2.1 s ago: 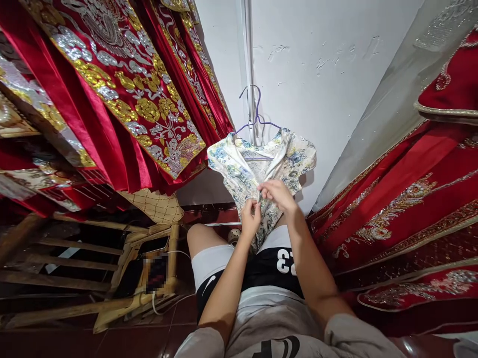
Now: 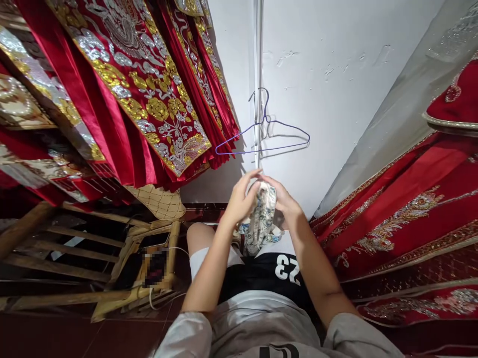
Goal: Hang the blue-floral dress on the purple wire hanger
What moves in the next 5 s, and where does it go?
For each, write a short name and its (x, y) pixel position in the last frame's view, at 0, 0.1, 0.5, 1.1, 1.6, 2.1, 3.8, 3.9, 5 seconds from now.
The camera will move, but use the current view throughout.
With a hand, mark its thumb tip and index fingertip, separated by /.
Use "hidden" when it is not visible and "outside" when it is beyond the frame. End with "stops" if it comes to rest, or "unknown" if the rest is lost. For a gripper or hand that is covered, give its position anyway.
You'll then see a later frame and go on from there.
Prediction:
white dress with blue floral print: (261, 217) (262, 216) (248, 207) (254, 198) (261, 187) (259, 190) (203, 200) (198, 200) (264, 191)
purple wire hanger: (262, 131) (262, 131) (262, 131) (268, 138) (260, 128) (264, 123) (209, 128) (206, 128) (256, 132)
left hand: (263, 184)/(267, 176) (258, 178)/(262, 178) (224, 198)/(213, 198) (226, 150)/(228, 147) (220, 133)/(219, 133) (235, 125)/(235, 128) (204, 125)/(187, 124) unknown

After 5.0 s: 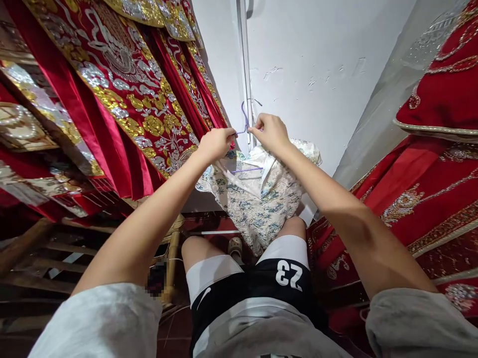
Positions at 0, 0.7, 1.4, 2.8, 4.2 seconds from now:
white dress with blue floral print: (260, 197) (246, 197) (253, 190) (251, 192) (243, 211)
left hand: (234, 139)/(236, 140) (236, 152)/(238, 142) (249, 217)/(248, 222) unknown
right hand: (248, 127)/(253, 128) (251, 198)/(251, 205) (247, 210)/(247, 219) (248, 205)/(248, 213) (271, 169)/(264, 168)

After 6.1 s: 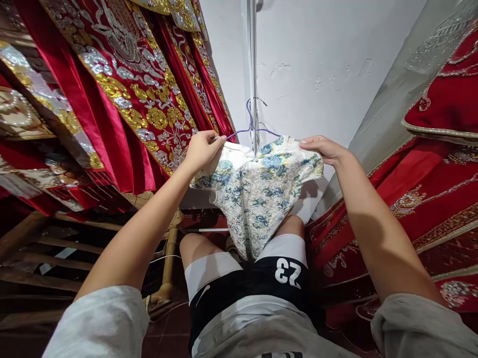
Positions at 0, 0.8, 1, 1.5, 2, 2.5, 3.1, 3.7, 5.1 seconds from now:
white dress with blue floral print: (258, 189) (200, 232) (234, 206) (256, 186) (256, 189) (252, 186) (259, 187) (256, 191) (260, 227)
purple wire hanger: (252, 134) (212, 171) (250, 147) (257, 124) (256, 138) stops
left hand: (224, 137)/(219, 146) (238, 126)/(255, 141) (244, 139)/(248, 142) (219, 129)/(219, 130) (224, 151)/(227, 153) (236, 188)/(234, 178) (257, 218)/(256, 220) (254, 160)/(258, 156) (266, 197)/(269, 191)
right hand: (295, 140)/(299, 144) (245, 156)/(243, 159) (277, 144)/(277, 150) (273, 125)/(276, 131) (265, 175)/(264, 185) (255, 205)/(254, 214) (255, 205)/(256, 213) (259, 151)/(259, 163) unknown

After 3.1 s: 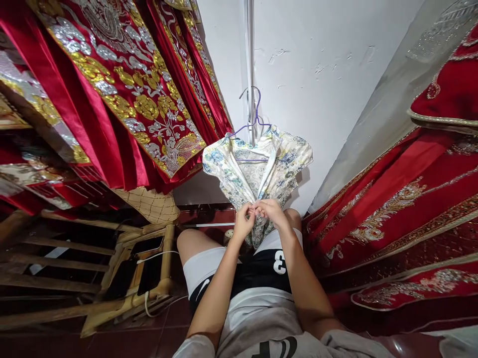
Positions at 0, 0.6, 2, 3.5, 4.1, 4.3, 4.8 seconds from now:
white dress with blue floral print: (257, 181) (255, 185) (259, 222) (247, 199) (255, 190) (260, 186) (262, 178)
purple wire hanger: (255, 131) (255, 131) (255, 131) (255, 131) (263, 129) (257, 129) (269, 109)
left hand: (256, 212)/(254, 214) (253, 153)/(257, 149) (266, 191)/(268, 185) (208, 164)/(201, 166) (218, 146)/(218, 150) (214, 137)/(216, 137) (246, 113)/(247, 115)
right hand: (253, 199)/(254, 207) (257, 143)/(258, 156) unknown

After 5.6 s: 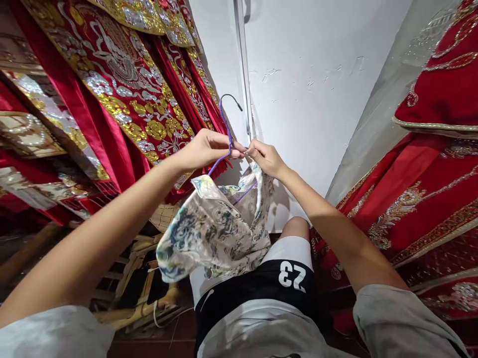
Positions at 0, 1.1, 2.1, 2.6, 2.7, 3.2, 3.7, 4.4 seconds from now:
white dress with blue floral print: (218, 227) (255, 190) (253, 194) (255, 188) (255, 188) (254, 188) (253, 191) (251, 187)
purple wire hanger: (230, 161) (238, 130) (247, 143) stops
left hand: (244, 150)/(246, 153) (223, 133)/(230, 130) (236, 146)/(242, 140) (251, 218)/(252, 212) (253, 218)/(254, 216) (254, 218)/(255, 221) (252, 200)/(251, 195) (189, 171)/(194, 176)
right hand: (248, 148)/(245, 158) (242, 122)/(252, 128) (257, 201)/(255, 212) (251, 212)/(254, 223) (250, 210)/(254, 222) (253, 191)/(255, 200) (246, 153)/(246, 163) (251, 200)/(249, 206)

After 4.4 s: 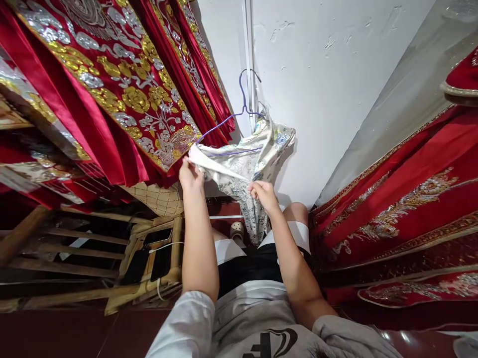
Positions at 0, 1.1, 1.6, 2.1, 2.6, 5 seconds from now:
white dress with blue floral print: (252, 171) (258, 207) (255, 195) (258, 197) (246, 192) (254, 209)
purple wire hanger: (240, 125) (240, 125) (240, 125) (240, 125) (240, 125) (243, 145)
left hand: (185, 152)/(190, 158) (251, 169)/(263, 177) (239, 199)/(235, 202) (239, 189)/(234, 183) (216, 160)/(215, 161) (246, 142)/(240, 136)
right hand: (252, 185)/(250, 191) (260, 179)/(258, 181) (270, 153)/(263, 143) (286, 151)/(278, 151) (276, 158)/(272, 159) (247, 131)/(238, 135)

